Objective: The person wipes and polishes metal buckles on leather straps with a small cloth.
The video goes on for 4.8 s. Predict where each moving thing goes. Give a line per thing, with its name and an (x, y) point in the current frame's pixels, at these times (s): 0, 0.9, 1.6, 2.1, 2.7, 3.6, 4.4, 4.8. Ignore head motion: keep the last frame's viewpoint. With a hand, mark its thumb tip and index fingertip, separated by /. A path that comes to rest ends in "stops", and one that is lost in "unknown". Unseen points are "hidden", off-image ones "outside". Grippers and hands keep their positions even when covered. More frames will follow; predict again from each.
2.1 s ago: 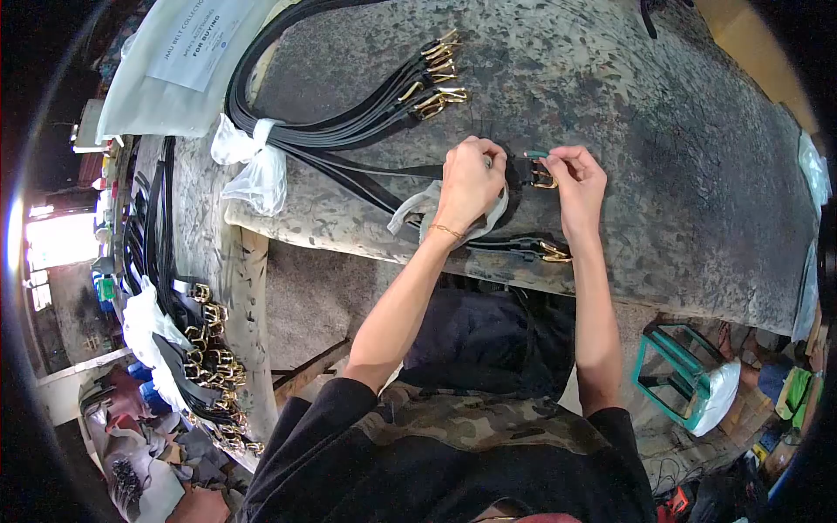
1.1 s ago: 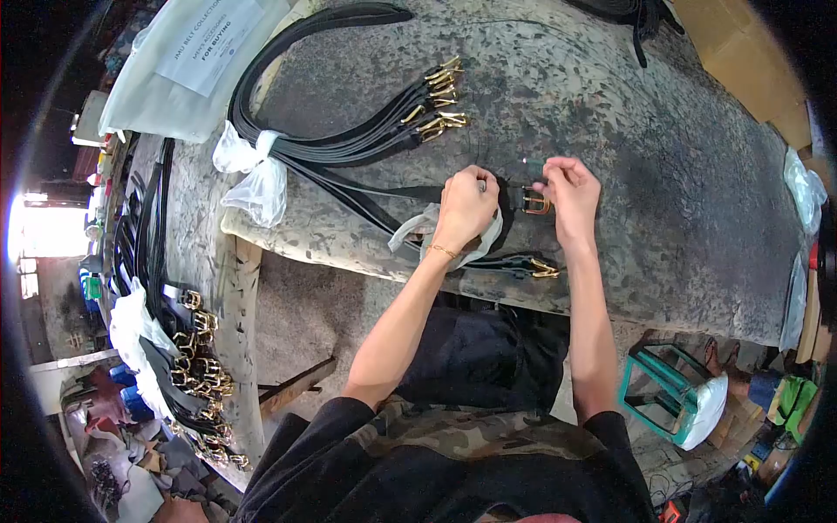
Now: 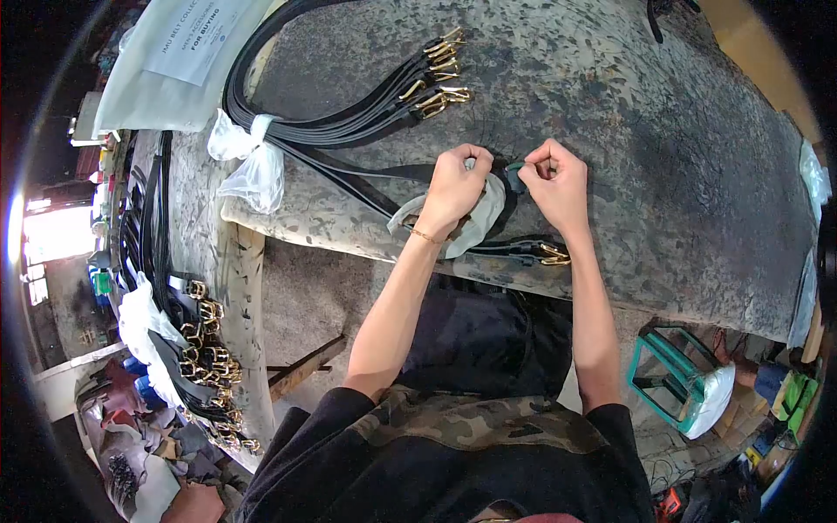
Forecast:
grey cloth: (476, 217) (528, 200) (523, 218) (523, 225) (480, 223) (468, 219) (467, 216) (459, 214)
small green stick with glowing tip: (517, 166) (574, 141) (575, 143) (586, 141) (595, 145) (574, 122) (540, 151) (550, 144)
black belt with gold buckle: (411, 171) (421, 181) (417, 186) (409, 187) (409, 165) (423, 147) (411, 148) (403, 149)
left hand: (488, 157)/(490, 161) (505, 205)/(516, 188) (494, 219)/(510, 206) (490, 213)/(497, 205) (494, 197)/(497, 175) (535, 153)/(528, 145) (515, 135)/(510, 130) (488, 155)/(469, 165)
right hand: (524, 168)/(534, 168) (587, 150)/(589, 148) (589, 151)/(591, 150) (598, 151)/(598, 149) (609, 155)/(608, 152) (586, 129)/(587, 129) (549, 150)/(558, 154) (558, 147)/(565, 149)

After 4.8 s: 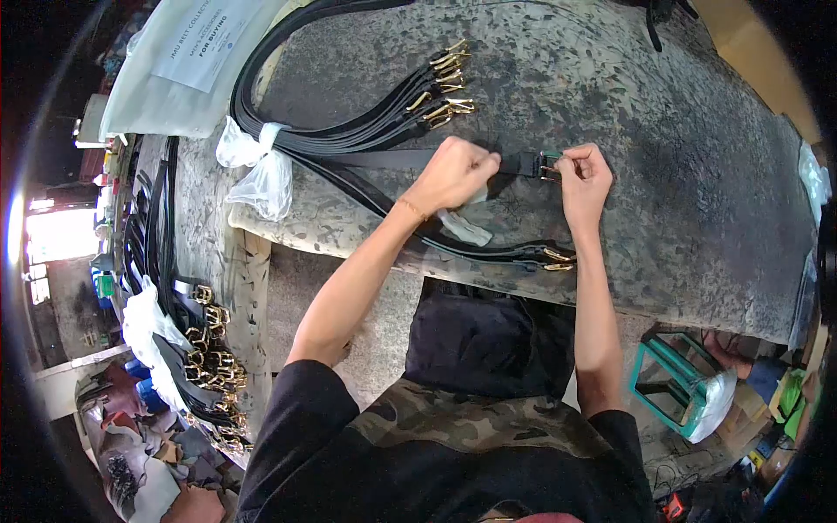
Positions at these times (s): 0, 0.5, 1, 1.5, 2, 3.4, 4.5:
grey cloth: (464, 222) (468, 233) (466, 232) (465, 232) (471, 233) (471, 233) (508, 192)
small green stick with glowing tip: (552, 154) (535, 163) (525, 169) (546, 165) (542, 171) (532, 154) (560, 139)
left hand: (492, 165)/(474, 175) (510, 175)/(507, 168) (500, 169)/(501, 164) (507, 170)/(507, 152) (524, 180)/(522, 156) (505, 156)/(503, 153) (486, 185)/(497, 172)
right hand: (560, 157)/(566, 159) (547, 163)/(553, 164) (536, 173)/(545, 170) (553, 162)/(562, 164) (553, 164)/(560, 170) (539, 153)/(546, 156) (574, 141)/(575, 142)

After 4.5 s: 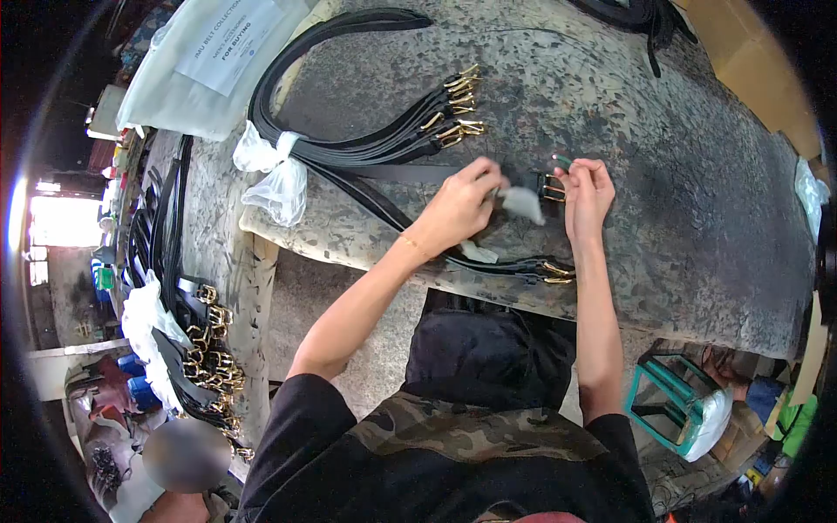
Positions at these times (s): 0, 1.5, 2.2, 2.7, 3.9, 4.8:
grey cloth: (513, 208) (546, 167) (560, 178) (559, 187) (528, 171) (546, 208)
small green stick with glowing tip: (562, 161) (610, 170) (627, 178) (625, 177) (658, 325) (663, 321)
black belt with gold buckle: (424, 173) (437, 175) (442, 178) (441, 179) (408, 206) (420, 208)
left hand: (492, 201)/(503, 189) (524, 178)/(530, 156) (538, 199)/(544, 186) (531, 204)/(541, 198) (508, 213)/(506, 195) (513, 213)/(524, 188)
right hand: (575, 163)/(576, 163) (617, 178)/(617, 177) (632, 186)/(631, 188) (630, 185)/(630, 183) (658, 326)/(663, 321) (660, 335)/(667, 331)

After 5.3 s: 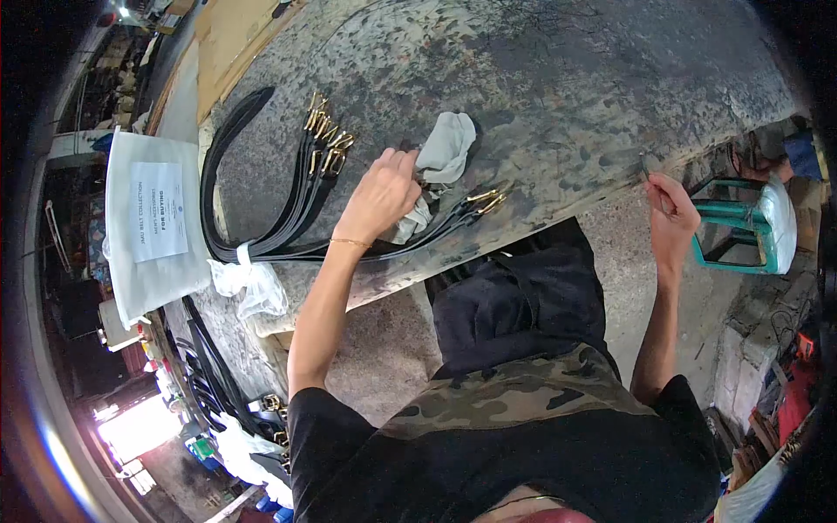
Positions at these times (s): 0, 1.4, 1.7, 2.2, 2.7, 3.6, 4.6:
grey cloth: (441, 154) (349, 166) (425, 155) (430, 136) (402, 153) (419, 139) (587, 217)
small green stick with glowing tip: (645, 165) (628, 167) (613, 163) (609, 159) (598, 153) (614, 150) (747, 183)
black belt with gold buckle: (324, 245) (389, 195) (333, 239) (347, 226) (339, 233) (336, 228) (335, 254)
left hand: (413, 183)/(412, 158) (334, 156)/(333, 141) (414, 175)/(408, 147) (427, 157)/(416, 145) (397, 134)/(392, 133) (417, 151)/(412, 117) (609, 171)/(617, 181)
right hand: (650, 185)/(654, 177) (634, 182)/(647, 195) (622, 176)/(635, 191) (618, 171)/(632, 186) (608, 167)/(623, 181) (624, 165)/(638, 180) (746, 200)/(740, 203)

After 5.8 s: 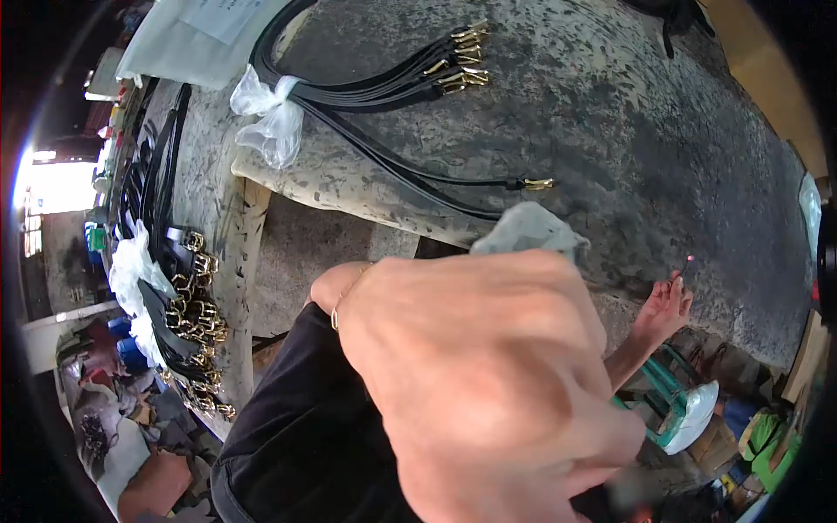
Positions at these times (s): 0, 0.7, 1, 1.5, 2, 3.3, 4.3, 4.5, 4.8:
grey cloth: (530, 233) (512, 219) (532, 217) (394, 188) (385, 157) (396, 152) stops
small green stick with glowing tip: (685, 267) (683, 253) (681, 248) (667, 234) (662, 230) (529, 129) (526, 130) (530, 126) (565, 113)
black belt with gold buckle: hidden hidden hidden (414, 95) (411, 113) (420, 119) (419, 119) (418, 118) (427, 121)
left hand: (582, 474)/(567, 433) (630, 465)/(589, 434) (589, 416)/(608, 392) (408, 110)/(405, 98) (493, 122)/(484, 119) (506, 125)/(507, 121) (508, 123)/(506, 120) (507, 121)/(504, 118) (522, 136)/(516, 122)
right hand: (680, 281)/(678, 296) (677, 271)/(676, 284) (681, 257)/(680, 272) (666, 249)/(666, 268) (661, 243)/(662, 264) (539, 133)/(542, 129) (538, 133)/(539, 131) (541, 128)/(542, 126) (576, 117)/(574, 113)

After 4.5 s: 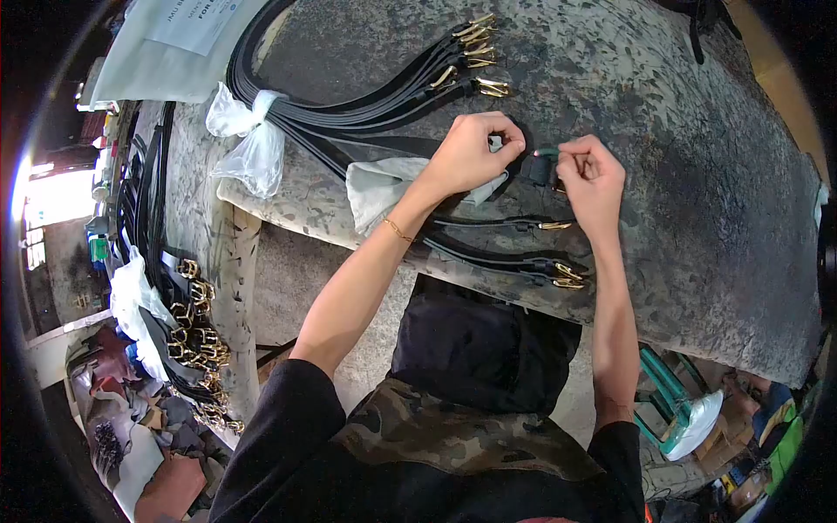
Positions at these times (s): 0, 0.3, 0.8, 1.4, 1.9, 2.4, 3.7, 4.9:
small green stick with glowing tip: (547, 152) (589, 137) (602, 157) (563, 179) (558, 180) (572, 170) (569, 155) (563, 158)
black belt with gold buckle: (412, 144) (423, 147) (438, 149) (436, 149) (434, 148) (434, 148) (433, 148) (422, 149)
left hand: (518, 147)/(515, 141) (536, 166)/(530, 147) (545, 190)/(556, 173) (536, 169)/(534, 164) (534, 169)/(533, 163) (535, 164)/(534, 151) (526, 165)/(537, 144) (519, 179)/(524, 172)
right hand: (559, 155)/(561, 153) (601, 142)/(599, 137) (615, 163)/(613, 160) (574, 180)/(580, 181) (571, 182)/(578, 180) (584, 172)/(587, 172) (577, 156)/(582, 158) (576, 153)/(578, 156)

